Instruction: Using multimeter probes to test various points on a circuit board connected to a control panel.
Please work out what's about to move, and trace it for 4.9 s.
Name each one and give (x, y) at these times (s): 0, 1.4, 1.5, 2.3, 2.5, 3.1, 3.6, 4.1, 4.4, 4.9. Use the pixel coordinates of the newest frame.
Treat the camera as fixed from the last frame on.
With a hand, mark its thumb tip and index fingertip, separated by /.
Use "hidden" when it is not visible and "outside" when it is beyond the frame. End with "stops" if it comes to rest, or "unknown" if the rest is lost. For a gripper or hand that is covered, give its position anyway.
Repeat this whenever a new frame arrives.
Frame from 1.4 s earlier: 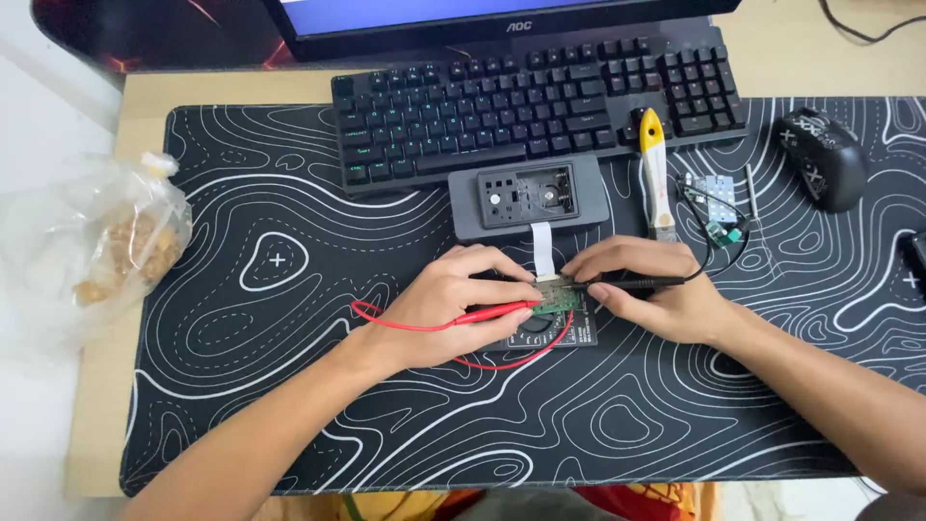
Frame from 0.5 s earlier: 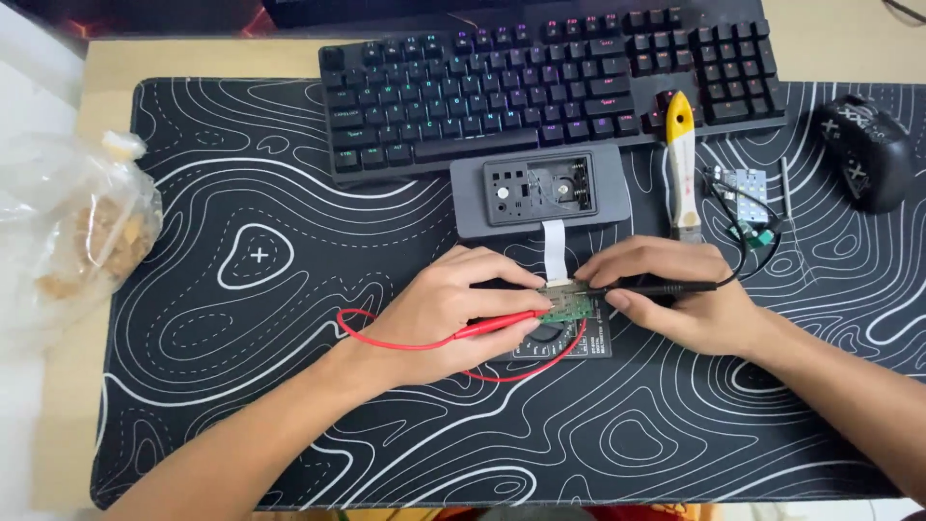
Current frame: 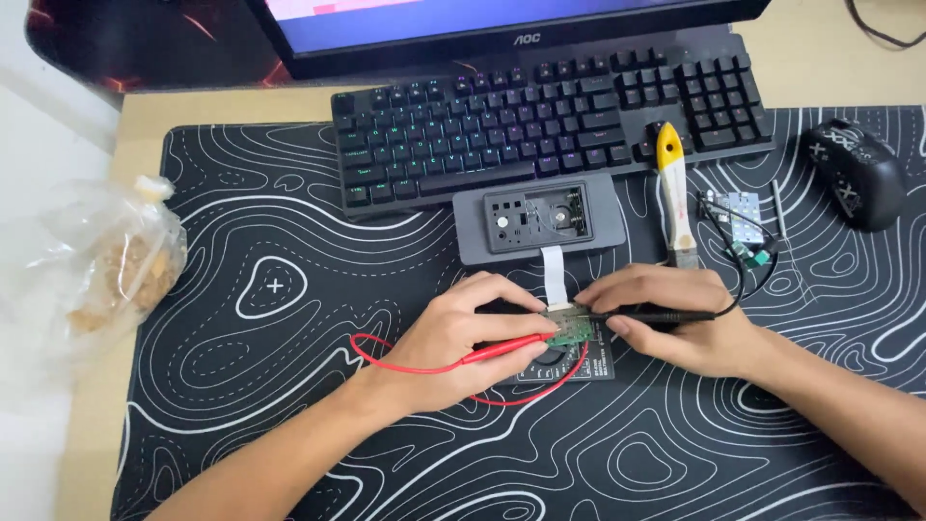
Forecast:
black multimeter probe: (663, 316) (668, 348) (667, 344) (664, 348) (663, 351) (665, 349) (662, 348) (666, 343) (671, 334) (669, 324)
right hand: (605, 311)/(590, 310) (612, 330)/(597, 324) (611, 329)/(597, 325) (609, 333)/(597, 326) (606, 334)/(595, 327) (608, 333)/(596, 326) (605, 335)/(596, 331) (606, 329)/(593, 327) (606, 319)/(591, 318) (602, 316)/(592, 315)

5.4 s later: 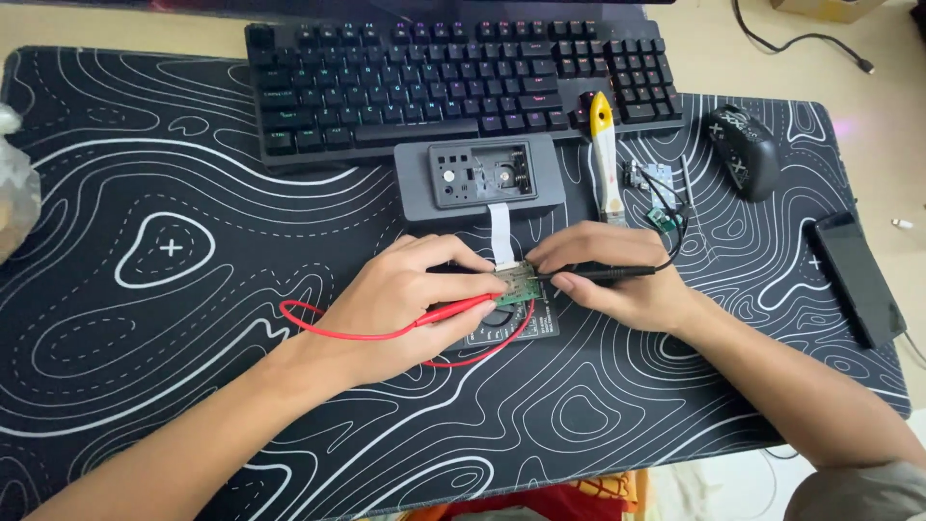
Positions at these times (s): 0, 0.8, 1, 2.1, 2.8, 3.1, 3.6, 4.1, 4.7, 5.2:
black multimeter probe: (608, 272) (606, 262) (602, 268) (606, 291) (602, 288) (602, 291) (599, 284) (593, 288) (602, 289) (605, 288)
right hand: (549, 269)/(538, 270) (545, 267)/(530, 267) (543, 273)/(527, 272) (547, 306)/(536, 286) (546, 288)/(535, 279) (550, 288)/(536, 281) (544, 287)/(536, 278) (541, 289)/(532, 277) (543, 284)/(534, 274) (550, 285)/(540, 278)

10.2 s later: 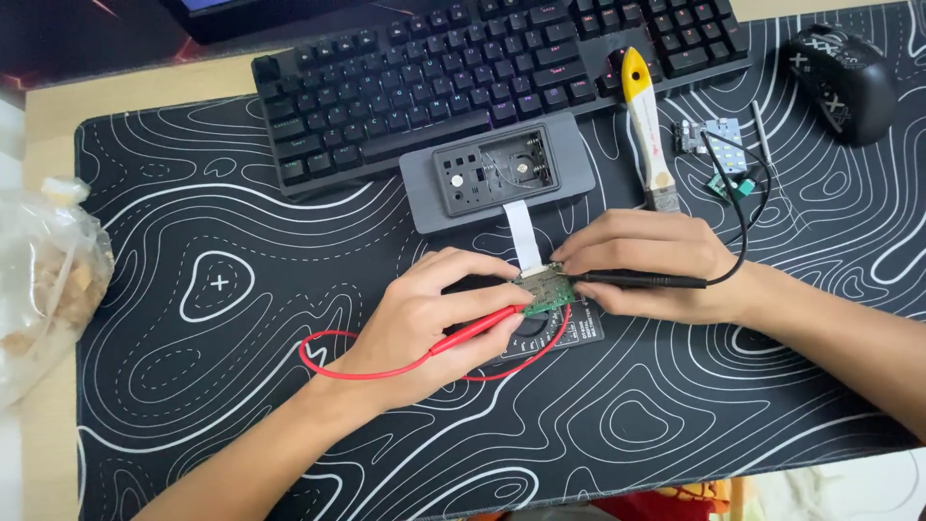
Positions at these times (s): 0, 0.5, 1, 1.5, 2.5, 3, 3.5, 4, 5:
right hand: (581, 292)/(564, 271) (583, 295)/(566, 271) (583, 295)/(564, 269) (591, 286)/(567, 269) (593, 281)/(572, 267) (588, 274)/(567, 263) stops

